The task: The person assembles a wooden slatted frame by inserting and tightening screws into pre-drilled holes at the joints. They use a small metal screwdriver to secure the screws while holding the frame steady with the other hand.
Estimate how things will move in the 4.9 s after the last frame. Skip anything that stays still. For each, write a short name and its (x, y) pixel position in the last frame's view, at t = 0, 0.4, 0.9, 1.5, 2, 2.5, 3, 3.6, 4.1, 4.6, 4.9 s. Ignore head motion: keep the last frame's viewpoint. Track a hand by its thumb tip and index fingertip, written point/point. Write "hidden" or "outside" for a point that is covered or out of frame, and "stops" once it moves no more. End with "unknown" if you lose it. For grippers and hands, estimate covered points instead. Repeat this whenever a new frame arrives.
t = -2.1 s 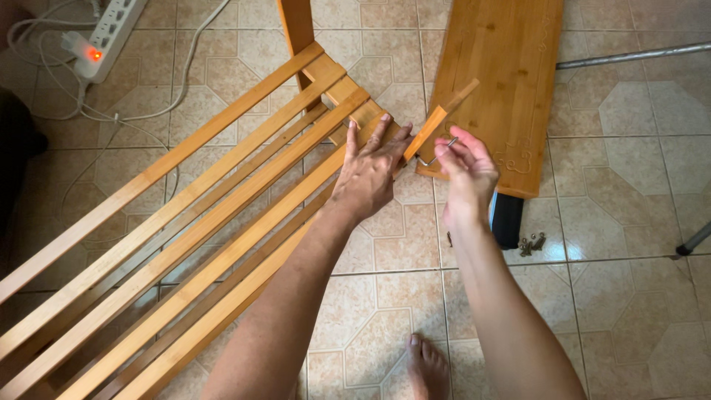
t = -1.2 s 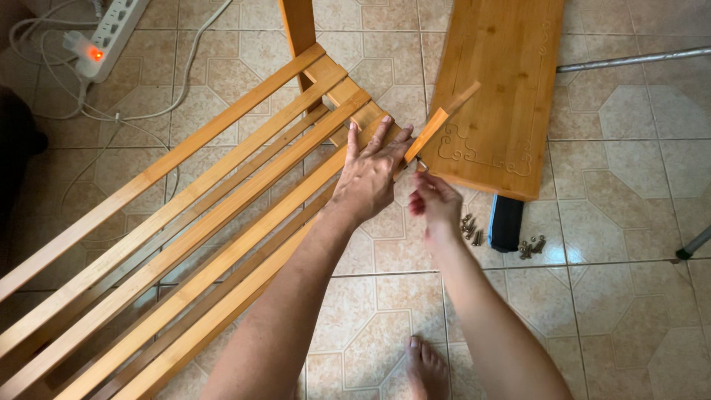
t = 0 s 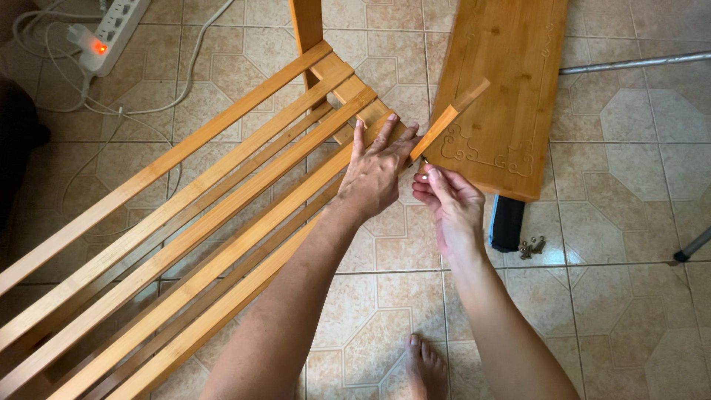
small metal hex key: (429, 168) (428, 167) (432, 164) (433, 168) (429, 169) (444, 162) (431, 173) (434, 167) (439, 174) (429, 164) (435, 167)
right hand: (434, 173)/(428, 167) (422, 179)/(421, 172) (450, 167)/(457, 155) (441, 173)/(437, 163) (416, 182)/(418, 175) (449, 159)/(465, 144) (424, 189)/(422, 176) (434, 177)/(431, 171) (456, 168)/(450, 167) (438, 156)/(424, 173) (418, 168)/(427, 161)

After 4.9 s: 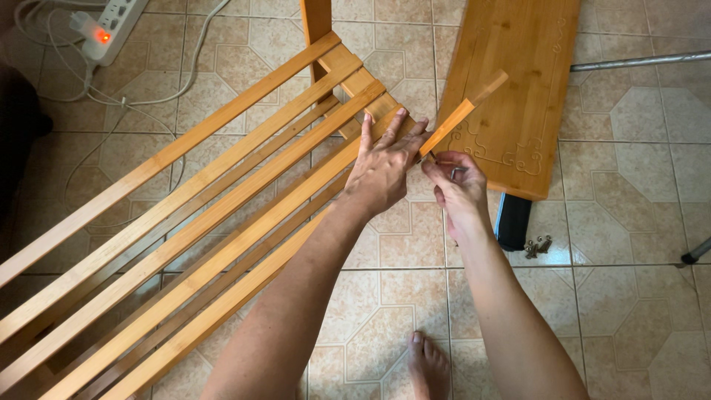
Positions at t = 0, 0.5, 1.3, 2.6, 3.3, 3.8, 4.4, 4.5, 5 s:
small metal hex key: (443, 163) hidden hidden (415, 188) (408, 185) (418, 175) (420, 168) stops
left hand: (390, 167)/(429, 128) (393, 163)/(425, 130) (392, 164)/(425, 128) (386, 168)/(425, 126) (389, 168)/(425, 127) (412, 176)/(429, 125) (406, 171)/(426, 124) (403, 173)/(425, 124) (390, 163)/(427, 124)
right hand: (426, 164)/(435, 157) (465, 196)/(472, 198) (473, 223)/(467, 220) (429, 170)/(422, 175) (424, 166)/(421, 171) (421, 173)/(411, 177) (419, 171)/(408, 176) (418, 170)/(409, 177) (423, 172)/(419, 170)

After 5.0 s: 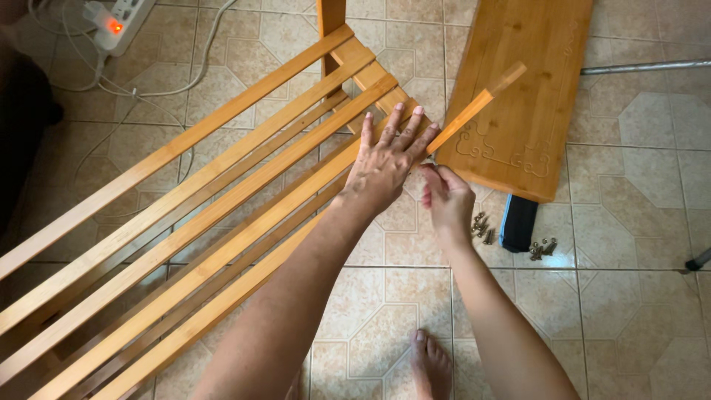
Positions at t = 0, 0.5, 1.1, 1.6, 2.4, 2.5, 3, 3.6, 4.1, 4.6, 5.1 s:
small metal hex key: (428, 164) (434, 166) (439, 162) (437, 164) (429, 171) (429, 172) (437, 162) (436, 170) (435, 165) (447, 161) (443, 164)
left hand: (396, 161)/(436, 123) (388, 160)/(435, 123) (390, 160)/(433, 123) (388, 158)/(436, 118) (397, 161)/(438, 121) (399, 163)/(437, 121) (392, 159)/(435, 121) (408, 175)/(434, 124) (402, 166)/(437, 120) (392, 156)/(436, 122) (391, 158)/(435, 120)
right hand: (429, 171)/(425, 169) (439, 163)/(436, 161) (436, 167)/(442, 162) (439, 164)/(425, 172) (437, 165)/(424, 174) (435, 164)/(420, 177) (450, 165)/(442, 155) (425, 176)/(418, 174) (440, 170)/(434, 168) (452, 160)/(451, 159) (452, 155)/(438, 165)

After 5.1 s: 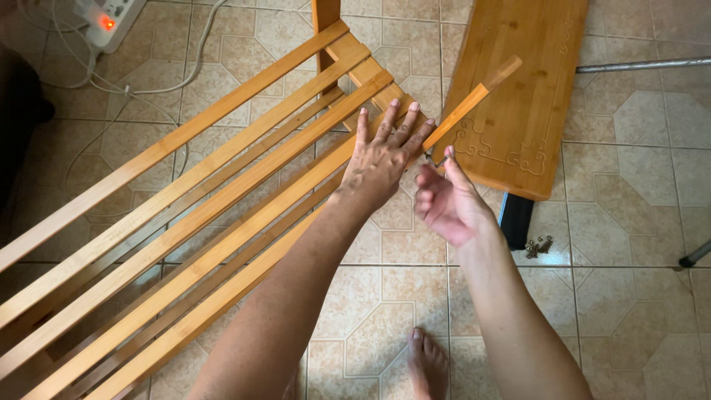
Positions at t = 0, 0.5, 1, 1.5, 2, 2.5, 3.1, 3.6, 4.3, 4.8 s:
small metal hex key: (440, 162) (434, 162) (434, 161) (433, 168) (436, 165) (453, 156) (433, 173) (440, 162) (438, 162) (434, 175)
left hand: (388, 156)/(432, 118) (388, 156)/(433, 118) (386, 155)/(432, 117) (403, 162)/(434, 115) (390, 157)/(434, 118) (388, 155)/(432, 118) (396, 160)/(433, 117) (387, 154)/(433, 117) (438, 148)/(432, 122) (438, 147)/(433, 127)
right hand: (449, 153)/(435, 163) (439, 169)/(438, 153) (443, 155)/(431, 160) (426, 175)/(421, 167) (424, 173)/(420, 168) (454, 150)/(462, 137) (423, 181)/(429, 172) (442, 168)/(435, 162) (440, 164)/(440, 152) (427, 191)/(418, 183)

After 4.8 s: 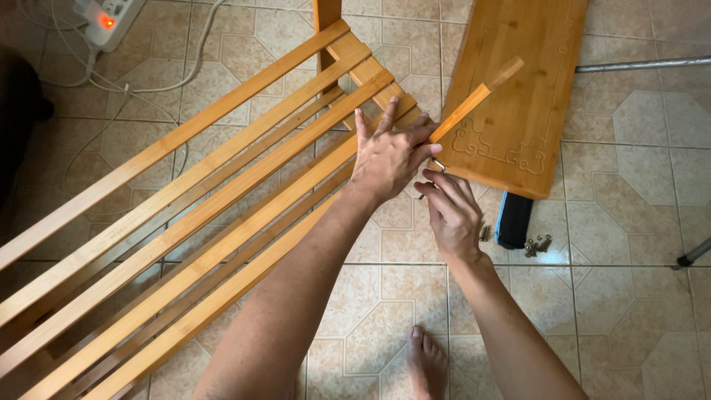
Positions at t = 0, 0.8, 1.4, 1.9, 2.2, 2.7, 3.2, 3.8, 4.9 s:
wooden slatted rack: (207, 212) (206, 211) (207, 208) (204, 212) (207, 216) (218, 162) (214, 161) (194, 155) (194, 155)
small metal hex key: (435, 176) (449, 175) (442, 172) (432, 163) (434, 159) (477, 175) (472, 179) hidden (241, 268)
dark metal screw: hidden hidden hidden hidden hidden (212, 302) (212, 302) (212, 302) (213, 269)
left hand: (440, 148)/(435, 128) (438, 149)/(434, 129) (438, 147)/(434, 123) (387, 167)/(398, 120) (348, 191)/(378, 144) (389, 172)/(419, 145) (350, 208)/(357, 143) (184, 236)/(187, 224) (210, 274)/(209, 271)
right hand: (428, 191)/(419, 184) (444, 157)/(435, 167) (423, 172)/(431, 171) (408, 157)/(431, 135) (411, 156)/(430, 137) (445, 168)/(470, 147) (447, 172)/(484, 159) (314, 202)/(307, 202) (227, 269)/(226, 260)

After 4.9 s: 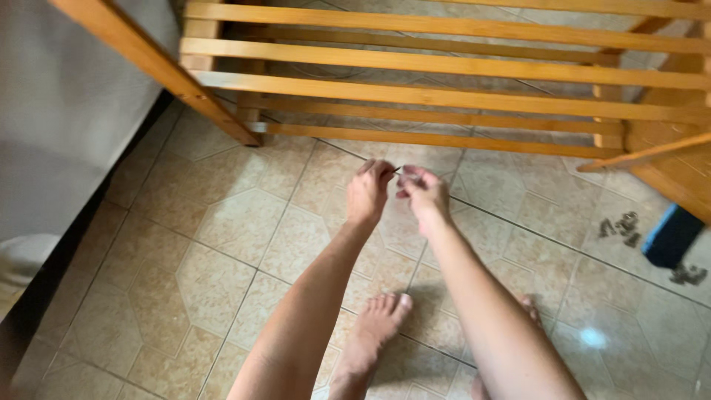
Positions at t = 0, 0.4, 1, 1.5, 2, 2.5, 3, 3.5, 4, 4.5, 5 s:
wooden slatted rack: (450, 39) (450, 39) (450, 39) (450, 39) (421, 97) (414, 118) (423, 94) (404, 98) (439, 86) (674, 97) outside
left hand: (390, 175)/(389, 171) (521, 173)/(521, 164) (583, 237)/(593, 220) (649, 211)/(660, 198) (537, 142)/(594, 95) (522, 189)/(565, 164) (477, 178)/(518, 138) (425, 133)/(414, 118) (451, 126)/(436, 101) (626, 113)/(627, 95) (689, 109)/(654, 93)
right hand: (401, 177)/(400, 170) (532, 173)/(526, 172) (592, 236)/(589, 239) (612, 223)/(610, 226) outside/(694, 143) (661, 176)/(645, 177) (630, 184)/(615, 188) (614, 166)/(603, 172) (697, 161)/(692, 158) outside outside

